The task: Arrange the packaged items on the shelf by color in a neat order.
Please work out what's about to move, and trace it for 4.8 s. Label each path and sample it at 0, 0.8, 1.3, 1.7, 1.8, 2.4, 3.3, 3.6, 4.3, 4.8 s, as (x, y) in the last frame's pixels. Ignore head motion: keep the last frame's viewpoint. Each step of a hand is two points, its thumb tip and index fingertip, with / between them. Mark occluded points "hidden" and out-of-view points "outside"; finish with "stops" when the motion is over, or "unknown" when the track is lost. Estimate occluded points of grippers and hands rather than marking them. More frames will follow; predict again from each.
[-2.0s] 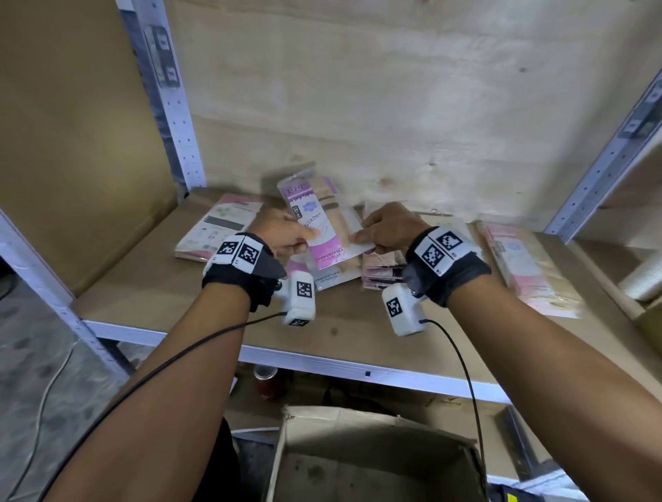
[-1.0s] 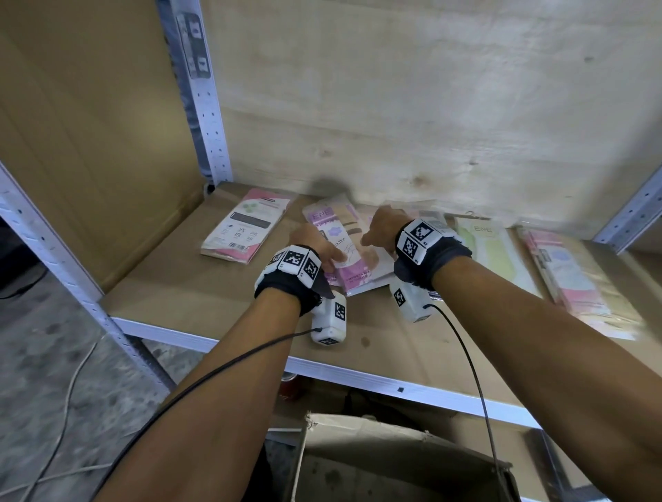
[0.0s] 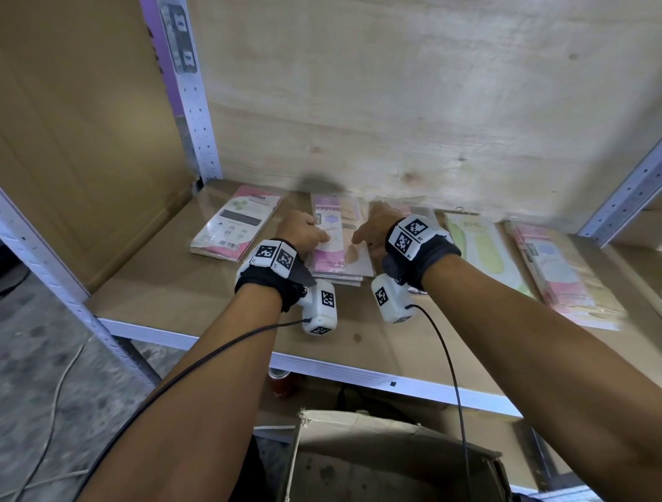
purple-label stocking packet: (339, 234) (340, 237) (341, 237) (353, 244) stops
pink-label ENE stocking packet: (237, 223) (237, 223) (237, 223) (237, 223) (237, 223) (237, 229) (298, 168) (391, 215) (468, 284) (478, 261)
left hand: (327, 239)/(323, 233) (314, 246)/(327, 230) (320, 240)/(327, 226) (273, 210)/(272, 204) (252, 211)/(248, 200) (218, 242)/(218, 248) (314, 147)/(315, 174) (362, 191)/(361, 188) (394, 192)/(390, 205) (378, 192)/(382, 201)
right hand: (351, 242)/(370, 228) (349, 244)/(365, 236) (353, 242)/(365, 235) (341, 215)/(353, 203) (321, 213)/(327, 203) (262, 239)/(276, 228) (346, 206)/(339, 190) (431, 219)/(437, 201) (505, 295)/(491, 284) (529, 296)/(519, 280)

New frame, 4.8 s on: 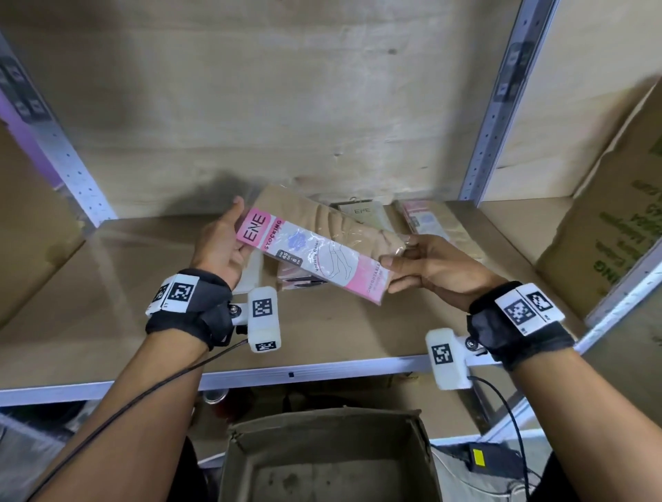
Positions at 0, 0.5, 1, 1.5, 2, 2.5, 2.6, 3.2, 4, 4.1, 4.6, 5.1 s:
purple-label stocking packet: (249, 272) (249, 272) (249, 272) (249, 272) (249, 272) (249, 272) (249, 272) (249, 272) (249, 272) (249, 272) (230, 252) (231, 250)
pink-label ENE stocking packet: (321, 244) (353, 272) (394, 240) (443, 206) (453, 213) (445, 228) (445, 229) (444, 227) (439, 230) stops
left hand: (242, 201)/(251, 208) (288, 211)/(286, 219) (313, 202)/(343, 220) (434, 247)/(420, 216) (446, 246)/(429, 224) (439, 254)/(421, 241) (440, 253)/(423, 242) (443, 247)/(425, 239) (203, 229)/(203, 232) (206, 233)/(204, 236) (217, 236)/(217, 253) (223, 236)/(229, 244)
right hand: (383, 264)/(377, 252) (396, 286)/(387, 288) (431, 272)/(420, 266) (458, 238)/(453, 238) (466, 232)/(477, 219) (463, 243)/(469, 236) (463, 244)/(468, 237) (464, 240)/(469, 234) (292, 224)/(290, 218) (255, 228)/(262, 219) (240, 238)/(248, 241) (242, 237)/(263, 227)

